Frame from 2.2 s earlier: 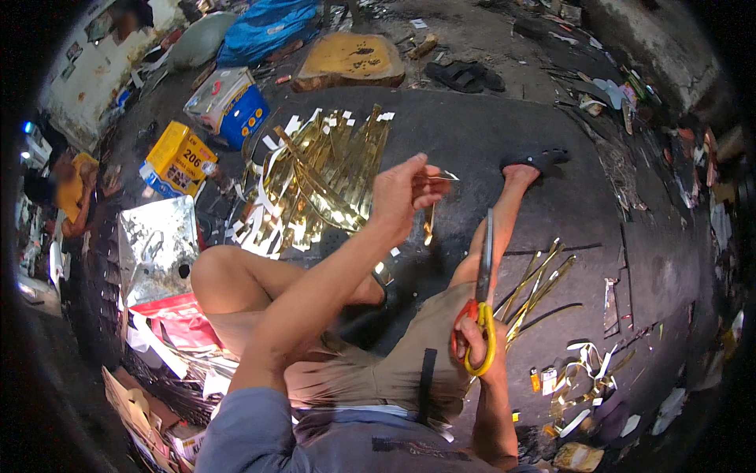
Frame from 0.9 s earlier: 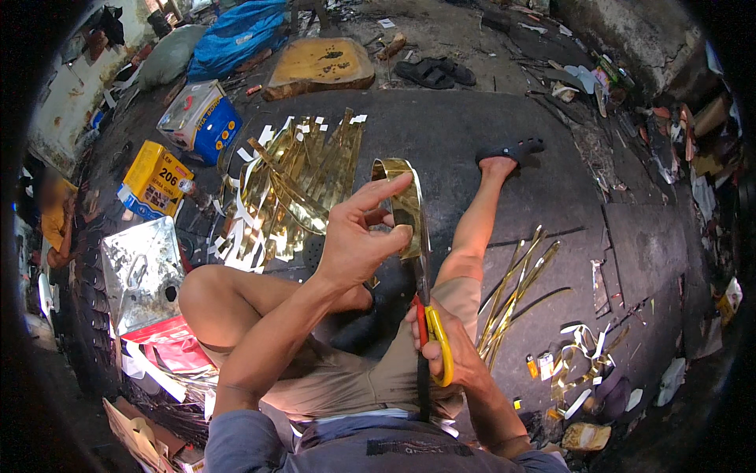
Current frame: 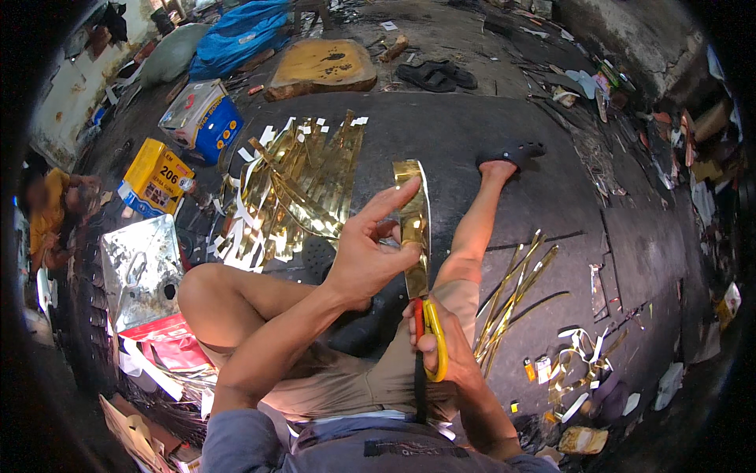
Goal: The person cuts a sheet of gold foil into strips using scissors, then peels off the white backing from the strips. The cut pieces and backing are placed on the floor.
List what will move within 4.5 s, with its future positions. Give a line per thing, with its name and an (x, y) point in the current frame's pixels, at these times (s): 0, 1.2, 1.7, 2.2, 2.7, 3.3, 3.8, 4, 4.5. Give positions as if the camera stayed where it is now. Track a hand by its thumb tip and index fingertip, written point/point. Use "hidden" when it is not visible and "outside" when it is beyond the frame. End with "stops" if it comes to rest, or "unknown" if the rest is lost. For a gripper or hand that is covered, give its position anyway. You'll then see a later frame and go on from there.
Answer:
scissors with yellow and red handles: (429, 319) (432, 339) (431, 325) (432, 333) (431, 327) (431, 325) (428, 334) (428, 328) (531, 314)
gold foil strip with white backing: (413, 225) (413, 256) (419, 247) (414, 222) (420, 239) (422, 234) (412, 237) (418, 245) (380, 242)
left hand: (416, 249)/(417, 180) (415, 247)/(419, 182) (423, 251)/(424, 186) (417, 235)/(421, 176) (426, 259)/(426, 197) (426, 259)/(430, 194) (415, 240)/(412, 179) (424, 256)/(423, 193) (373, 218)/(383, 199)
right hand: (418, 311)/(409, 317) (410, 354)/(413, 342) (414, 337)/(416, 318) (421, 343)/(418, 336) (419, 338)/(417, 330) (431, 330)/(415, 318) (412, 344)/(414, 335) (408, 337)/(411, 323) (524, 301)/(521, 313)

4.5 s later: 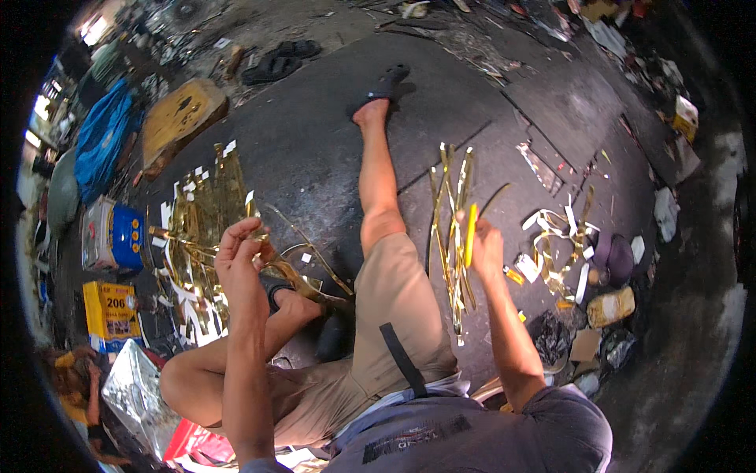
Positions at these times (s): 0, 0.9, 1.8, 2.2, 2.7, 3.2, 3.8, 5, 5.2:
scissors with yellow and red handles: (470, 234) (493, 228) (496, 232) (496, 232) (496, 232) (496, 232) (496, 232) hidden hidden
gold foil strip with white backing: (274, 258) (258, 264) (332, 223) (321, 228) (320, 233) (276, 207) (424, 154) (282, 130) (262, 144)
gold foil strip with white backing: hidden hidden hidden hidden hidden hidden hidden (211, 253) (222, 230)
left hand: (256, 242)/(255, 219) (194, 218)/(247, 212) (318, 236)/(315, 228) (320, 236)/(310, 246) (318, 233)/(313, 246) (109, 257)/(112, 262) (113, 207)/(122, 217) (189, 223)/(183, 226) (209, 205)/(203, 187)
right hand: (459, 223)/(466, 234) (483, 222)/(498, 223) (357, 194)/(338, 205) (339, 206)/(327, 220) (338, 210)/(327, 222) (439, 167)/(434, 175) (434, 111)/(425, 112) (273, 143)/(282, 148) (251, 152)/(256, 168)

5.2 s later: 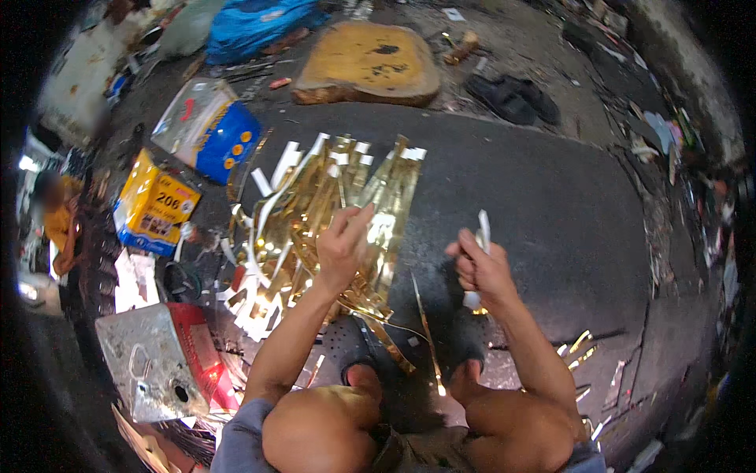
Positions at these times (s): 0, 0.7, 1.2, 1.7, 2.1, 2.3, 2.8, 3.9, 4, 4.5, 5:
gold foil strip with white backing: (482, 236) (461, 263) (540, 268) (499, 276) (454, 280) (459, 288) (504, 295) (529, 289) (556, 276) (483, 285) (493, 278)
gold foil strip with white backing: (360, 278) (415, 264) hidden hidden hidden hidden hidden hidden hidden hidden hidden
gold foil strip with white backing: hidden hidden hidden (374, 326) (409, 287) (413, 297) (401, 260) (505, 270) hidden hidden hidden
gold foil strip with white backing: hidden hidden hidden hidden hidden hidden hidden (363, 303) (368, 286) (401, 284) (439, 302)
left hand: (361, 230)/(370, 208) (433, 282)/(416, 283) (228, 273)/(233, 273) (362, 261)/(360, 254) (421, 286)/(408, 292) (421, 293)/(418, 306) (261, 266)/(273, 261) (368, 240)/(355, 240) (360, 240)/(345, 236) (388, 260)/(388, 250) (440, 285)/(424, 290)
right hand: (463, 234)/(453, 253) (432, 267)/(433, 275) (597, 261)/(590, 255) (441, 258)/(441, 269) (430, 278)/(429, 283) (437, 294)/(431, 284) (537, 249)/(536, 255) (616, 266)/(608, 253) (637, 274)/(633, 258) (432, 249)/(433, 271) (450, 259)/(452, 270)

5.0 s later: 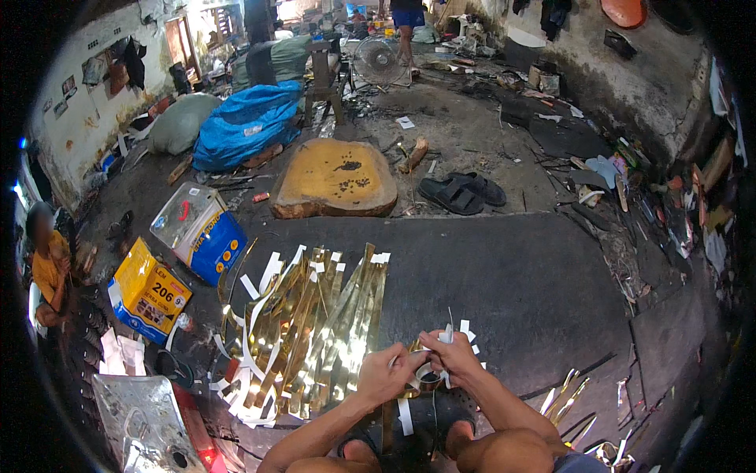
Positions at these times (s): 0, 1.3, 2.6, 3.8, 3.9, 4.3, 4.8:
gold foil strip with white backing: (461, 341) (488, 321) (484, 332) stops
bunch of gold foil strips: hidden (375, 310) (363, 322) (355, 396) (350, 399) (329, 409) (329, 409)
gold foil strip with white backing: hidden hidden hidden (358, 371) (354, 371) (377, 380) (400, 370)
left hand: (418, 358)/(406, 366) (363, 309)/(366, 306) (366, 369)/(342, 360) (328, 406)/(322, 376) (341, 386)/(335, 368) (368, 382)/(365, 381) (401, 366)/(395, 372)
right hand: (423, 335)/(426, 344) (465, 337)/(473, 284) (422, 368)/(427, 362) (441, 366)/(443, 361) (420, 370)/(422, 364) (389, 371)/(388, 368) (407, 355)/(405, 364)

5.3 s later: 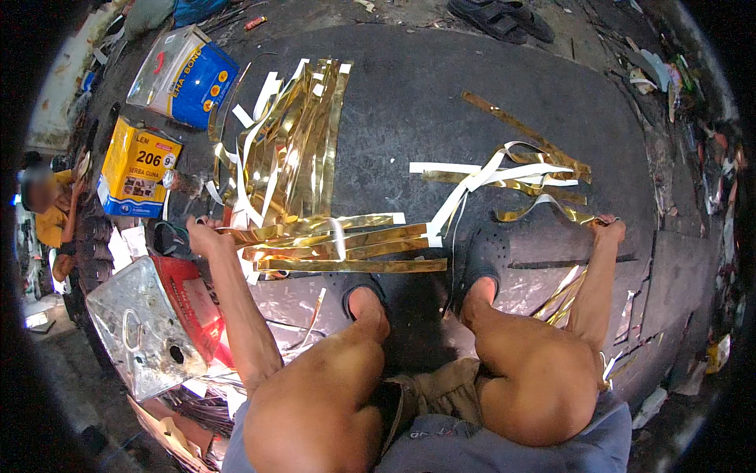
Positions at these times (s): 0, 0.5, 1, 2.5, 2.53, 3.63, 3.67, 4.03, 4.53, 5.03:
gold foil strip with white backing: (543, 209) (469, 201) hidden hidden hidden hidden hidden hidden hidden hidden
gold foil strip with white backing: (366, 221) (380, 220) (401, 204) (510, 145) (514, 144) (507, 165) (507, 169) (428, 171) (584, 203) (589, 96)
left hand: (192, 217)/(202, 220) (381, 235)/(376, 232) (411, 209)/(392, 215) (423, 213)/(426, 220) (420, 205)/(419, 211) (334, 151)/(353, 143) (330, 152)/(346, 145) (238, 173)/(247, 163) (326, 81)/(330, 72) outside
right hand: (615, 207)/(609, 201) (403, 228)/(394, 212) (406, 208)/(404, 213) (626, 72)/(614, 85) (627, 73)/(613, 89) (693, 121)/(679, 148) (695, 130)/(679, 149) (616, 159)/(610, 168) (625, 142)/(627, 155) (694, 73)/(673, 68)

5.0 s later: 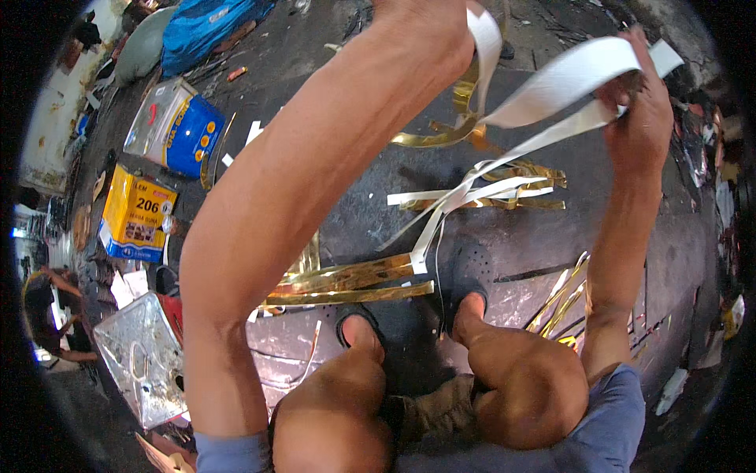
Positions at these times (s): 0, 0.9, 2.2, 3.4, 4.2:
gold foil strip with white backing: (532, 101) (452, 154) stops
gold foil strip with white backing: hidden (396, 265) (404, 264) (451, 215) (500, 255)
gold foil strip with white backing: hidden hidden hidden (406, 256) (391, 203)
left hand: outside (394, 276)/(389, 259) (205, 241)/(211, 237) (410, 262)/(403, 265) (264, 215)/(270, 212)
right hand: (624, 42)/(604, 47) (411, 257)/(411, 260) (581, 220)/(572, 217) (429, 232)/(430, 243) (536, 193)/(526, 193)

